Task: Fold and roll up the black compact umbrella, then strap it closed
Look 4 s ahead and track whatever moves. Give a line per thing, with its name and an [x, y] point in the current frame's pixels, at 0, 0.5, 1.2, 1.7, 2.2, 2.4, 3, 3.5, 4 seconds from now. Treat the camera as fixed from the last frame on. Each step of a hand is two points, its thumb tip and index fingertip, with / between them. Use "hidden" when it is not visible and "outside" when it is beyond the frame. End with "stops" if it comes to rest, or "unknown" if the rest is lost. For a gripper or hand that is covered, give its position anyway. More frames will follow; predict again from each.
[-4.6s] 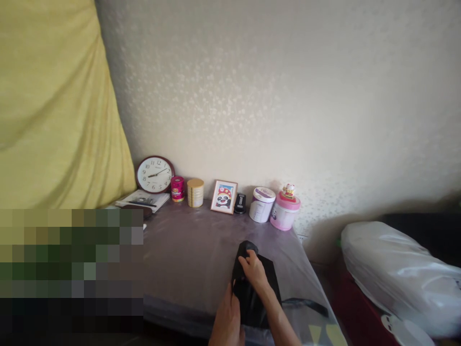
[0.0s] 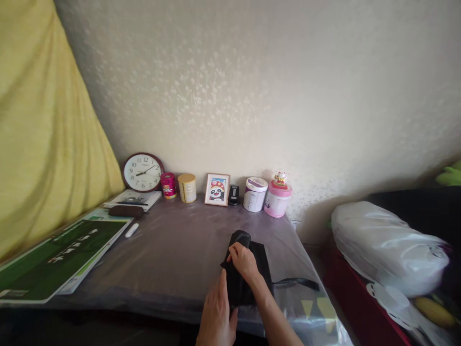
left hand: [227, 305]/[226, 271] [230, 303]/[237, 273] [232, 303]/[232, 270] [232, 301]/[233, 269] [233, 302]/[232, 269] [232, 302]/[232, 269] [231, 303]/[226, 264] [230, 301]/[229, 268] [229, 301]/[225, 271]
right hand: [232, 248]/[229, 255] [232, 258]/[226, 259] [245, 232]/[242, 230] [266, 249]/[262, 252] [255, 250]/[255, 249] [249, 247]/[249, 242] [236, 246]/[238, 240] [231, 253]/[227, 251] [233, 247]/[226, 247]

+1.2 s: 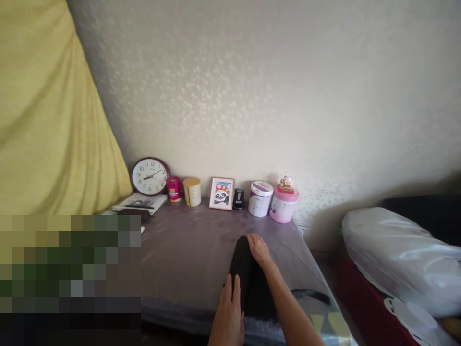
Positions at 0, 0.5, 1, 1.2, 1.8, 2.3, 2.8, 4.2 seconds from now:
left hand: [236, 313]/[236, 277] [236, 311]/[237, 276] [237, 312]/[236, 276] [236, 313]/[236, 276] [234, 313]/[230, 271] [234, 311]/[233, 276] [232, 311]/[229, 279] [234, 308]/[227, 278]
right hand: [250, 237]/[246, 235] [272, 257]/[267, 259] [260, 257]/[260, 256] [254, 253]/[254, 249] [240, 252]/[242, 246] [235, 259]/[231, 258] [237, 253]/[230, 253] [253, 256]/[254, 249]

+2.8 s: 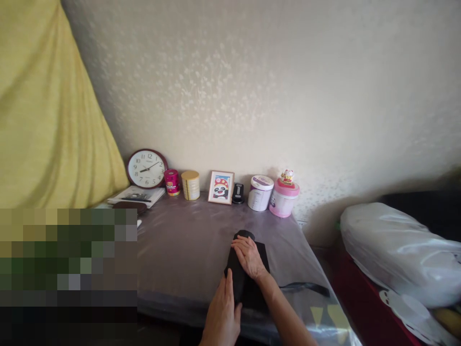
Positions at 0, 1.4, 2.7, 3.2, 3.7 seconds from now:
left hand: [232, 304]/[229, 272] [234, 302]/[227, 271] [232, 298]/[223, 271] [231, 299]/[220, 263] [229, 300]/[228, 271]
right hand: [237, 247]/[230, 247] [252, 251]/[254, 243] [240, 244]/[242, 236] [232, 252]/[229, 247] [234, 268]/[226, 261]

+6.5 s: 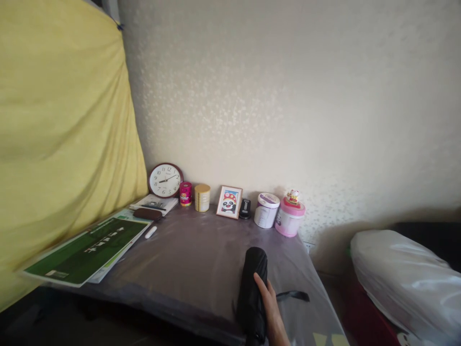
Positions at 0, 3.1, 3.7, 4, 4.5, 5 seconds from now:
right hand: [259, 274]/[257, 275] [256, 278]/[255, 277] [254, 280]/[261, 273] [250, 284]/[250, 274] [255, 289]/[253, 285] [256, 294]/[254, 291]

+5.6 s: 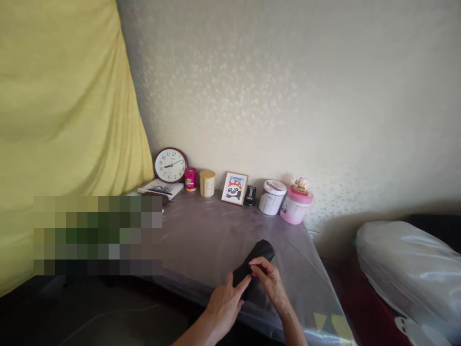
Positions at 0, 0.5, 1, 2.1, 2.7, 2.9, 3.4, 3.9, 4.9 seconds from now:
black compact umbrella: [251, 268] [247, 269] [246, 269] [241, 263] [259, 266] [261, 258] [255, 256] [249, 254] [259, 269]
left hand: [235, 301]/[249, 275] [230, 310]/[235, 272] [221, 312]/[236, 273] [203, 290]/[221, 256] [228, 280]/[232, 253] [232, 289]/[233, 267] unknown
right hand: [252, 266]/[249, 265] [260, 250]/[257, 249] [247, 264]/[241, 255] [291, 280]/[286, 276] [295, 283]/[286, 277] unknown

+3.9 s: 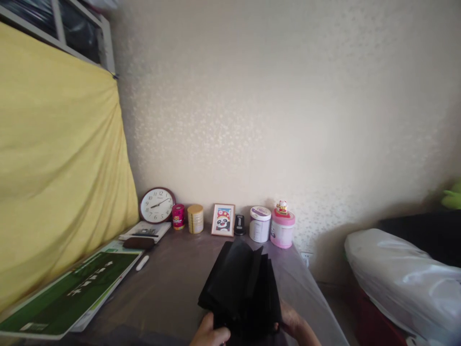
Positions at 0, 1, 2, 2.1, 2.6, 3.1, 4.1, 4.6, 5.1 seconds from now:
black compact umbrella: [241, 289] [252, 305] [255, 310] [255, 309] [252, 308] [251, 306] [256, 312] stops
left hand: [227, 333]/[228, 328] [232, 344]/[226, 305] outside/[240, 325] outside/[239, 325] [237, 341]/[247, 312] [237, 342]/[247, 315] outside/[241, 311] outside/[241, 310] outside/[241, 311]
right hand: [259, 297]/[258, 307] [270, 282]/[264, 271] [242, 282]/[235, 283] [241, 282]/[234, 283] [235, 284]/[233, 287] [250, 264]/[246, 260] [282, 297]/[283, 295] [271, 291]/[271, 291] [257, 278]/[256, 283]

